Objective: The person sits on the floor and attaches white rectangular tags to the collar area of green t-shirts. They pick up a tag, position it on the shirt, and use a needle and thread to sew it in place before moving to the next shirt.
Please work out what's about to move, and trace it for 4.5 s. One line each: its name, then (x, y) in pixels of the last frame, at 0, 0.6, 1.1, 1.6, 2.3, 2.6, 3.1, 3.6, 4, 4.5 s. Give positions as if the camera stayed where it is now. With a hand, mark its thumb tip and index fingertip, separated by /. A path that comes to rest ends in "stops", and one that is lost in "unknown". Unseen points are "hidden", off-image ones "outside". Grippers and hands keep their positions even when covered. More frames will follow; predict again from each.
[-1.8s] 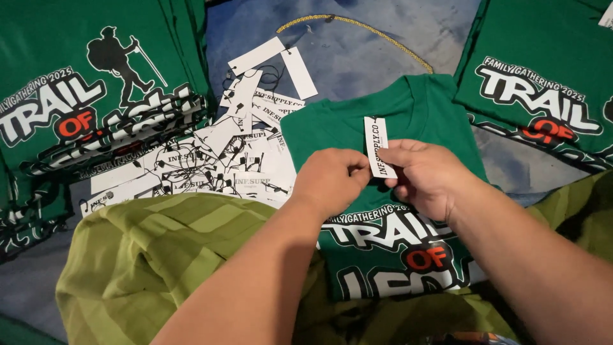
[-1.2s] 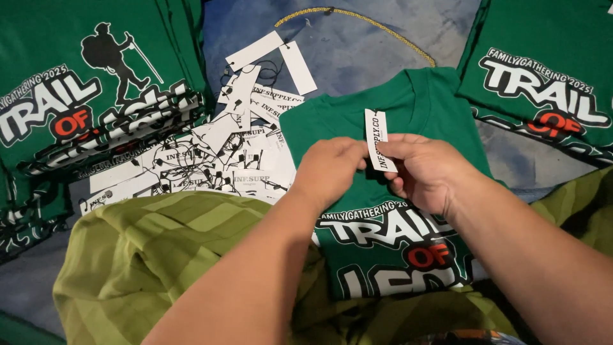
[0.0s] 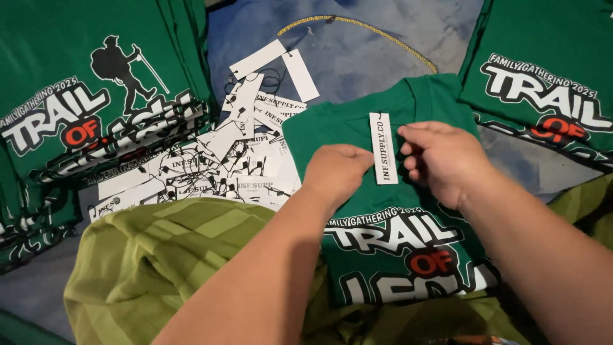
white rectangular hang tag: (383, 149) (386, 126) (378, 132) (388, 132) (380, 134) (381, 137) (379, 136) (380, 130) (382, 127) (376, 127)
left hand: (367, 159)/(370, 159) (380, 135)/(384, 147) (358, 156)/(359, 166) (362, 120)/(367, 123) (371, 148)/(373, 148) (370, 154)/(377, 155) (380, 169)/(386, 174) (359, 153)/(364, 130) (366, 165)/(360, 167) (379, 164)/(371, 173)
right hand: (406, 127)/(405, 128) (395, 159)/(384, 147) (393, 156)/(392, 145) (398, 137)/(396, 132) (388, 139)/(387, 136) (383, 143)/(383, 141) (383, 143)/(386, 134) (379, 135)/(388, 126) (378, 129)/(391, 121) (380, 133)/(383, 124)

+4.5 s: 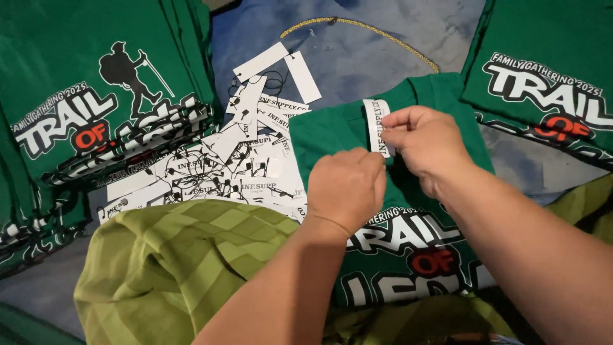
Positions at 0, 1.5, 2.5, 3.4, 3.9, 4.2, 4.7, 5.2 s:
green printed t-shirt: (400, 196) (401, 195) (394, 192) (404, 188) (403, 183) (398, 180) (402, 178) (414, 180)
white rectangular hang tag: (378, 127) (376, 117) (373, 121) (377, 121) (376, 118) (375, 118) (375, 112) (382, 108)
left hand: (380, 164)/(372, 173) (395, 152)/(388, 154) (348, 138)/(328, 110) (308, 148)/(312, 137) (342, 157)/(320, 164) (350, 170)/(335, 160) (355, 169)/(339, 157) (359, 164)/(343, 132)
right hand: (382, 133)/(385, 123) (392, 146)/(385, 138) (414, 127)/(425, 98) (458, 153)/(460, 142) (445, 164)/(453, 145) (443, 163)/(454, 150) (443, 157)/(455, 144) (445, 156)/(451, 135)

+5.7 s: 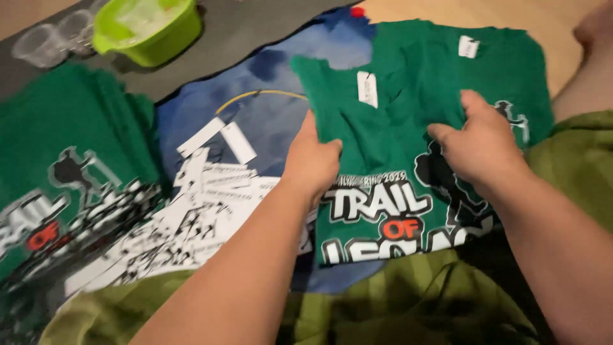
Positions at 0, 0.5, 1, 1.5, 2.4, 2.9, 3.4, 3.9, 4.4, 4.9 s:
green printed t-shirt: (393, 168) (444, 91) (458, 80) (466, 80) (466, 63) stops
white rectangular hang tag: (367, 89) (445, 21) (467, 19) (460, 1) stops
stack of folded green t-shirts: (67, 177) (67, 177) (67, 177) (67, 177) (67, 177) (8, 219) (26, 209) outside (51, 200) (65, 195)
left hand: (331, 148)/(325, 105) (387, 81)/(381, 41) (378, 113)/(370, 109) (373, 136)/(374, 122) (98, 224)/(76, 246) (5, 250)/(50, 271) (2, 255)/(70, 269) outside outside/(28, 248) outside/(16, 211)
right hand: (440, 133)/(449, 107) (499, 86)/(512, 59) (513, 121)/(527, 85) (522, 123)/(530, 96) (179, 188)/(195, 159) (97, 185)/(153, 163) (104, 168)/(151, 173) (100, 155)/(115, 169) (146, 137)/(157, 148) (93, 103)/(128, 113)

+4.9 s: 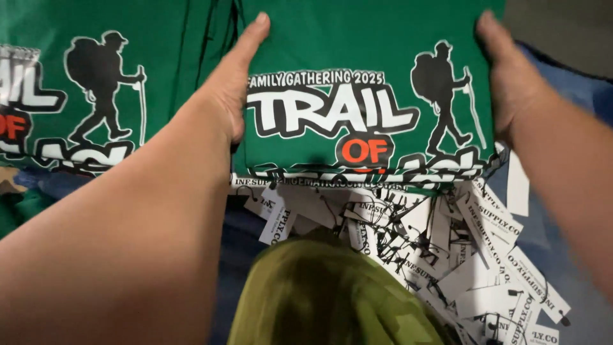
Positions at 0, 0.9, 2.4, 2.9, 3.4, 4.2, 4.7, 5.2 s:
stack of folded green t-shirts: (369, 86) (502, 98) outside stops
white rectangular hang tag: hidden hidden hidden hidden hidden hidden (500, 117) outside
left hand: (260, 18)/(296, 49) (420, 45)/(400, 55) (459, 196)/(454, 175) (465, 187)/(408, 155) (549, 234)/(525, 166) (443, 164)/(414, 143) (505, 156)/(522, 116) outside
right hand: (488, 17)/(449, 42) outside (568, 298)/outside (563, 293)/outside (552, 286)/outside (576, 294)/outside (563, 288)/outside outside

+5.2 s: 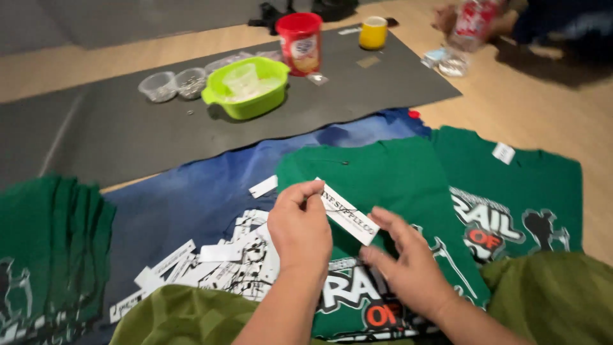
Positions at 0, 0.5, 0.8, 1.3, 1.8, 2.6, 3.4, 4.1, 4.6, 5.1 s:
white rectangular hang tag: (347, 212) (392, 260) (391, 255) (394, 249) (375, 215) (368, 248) (401, 306) (378, 272) (347, 296) (380, 294)
left hand: (314, 199)/(324, 190) (367, 227)/(370, 218) (375, 218)/(375, 213) (370, 227)/(367, 218) (362, 219)/(357, 221) (352, 221)/(347, 214) (389, 255)/(388, 262) (355, 226)/(343, 222) (338, 237)/(343, 235) (382, 266)/(367, 254)
right hand: (368, 256)/(374, 215) (382, 247)/(376, 234) (386, 241)/(381, 226) (400, 222)/(391, 216) (377, 238)/(367, 231) (419, 225)/(417, 213) (398, 220)/(392, 222) (400, 232)/(404, 239) (437, 189)/(432, 206) (403, 213)/(393, 218)

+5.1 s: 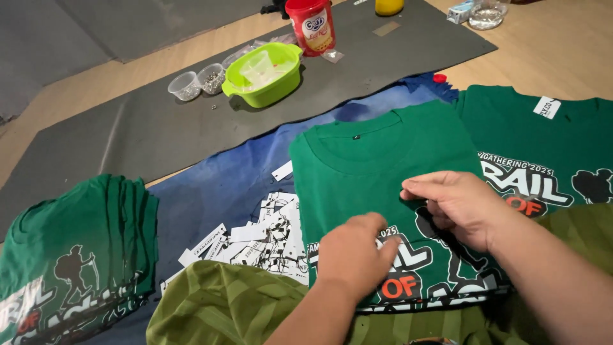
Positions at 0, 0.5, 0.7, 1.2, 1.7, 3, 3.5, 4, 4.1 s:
white rectangular hang tag: (396, 267) (432, 262) (433, 266) (400, 234) (412, 178) (415, 178) (414, 176) (440, 234) (441, 242)
green printed t-shirt: (393, 194) (393, 194) (393, 194) (393, 194) (393, 194) (393, 194) (388, 198) (379, 245) (378, 257)
left hand: (394, 240)/(379, 230) (416, 298)/(404, 259) (412, 299)/(413, 252) (391, 242)/(383, 234) (419, 287)/(410, 266) (417, 294)/(414, 255) (404, 270)/(402, 252) (429, 313)/(423, 314) outside/(423, 340)
right hand: (413, 185)/(404, 192) (447, 168)/(442, 153) (449, 166)/(446, 143) (403, 246)/(409, 236) (424, 181)/(428, 163) (415, 196)/(417, 181) (415, 195)/(418, 177) (423, 181)/(420, 177) (414, 187)/(409, 181)

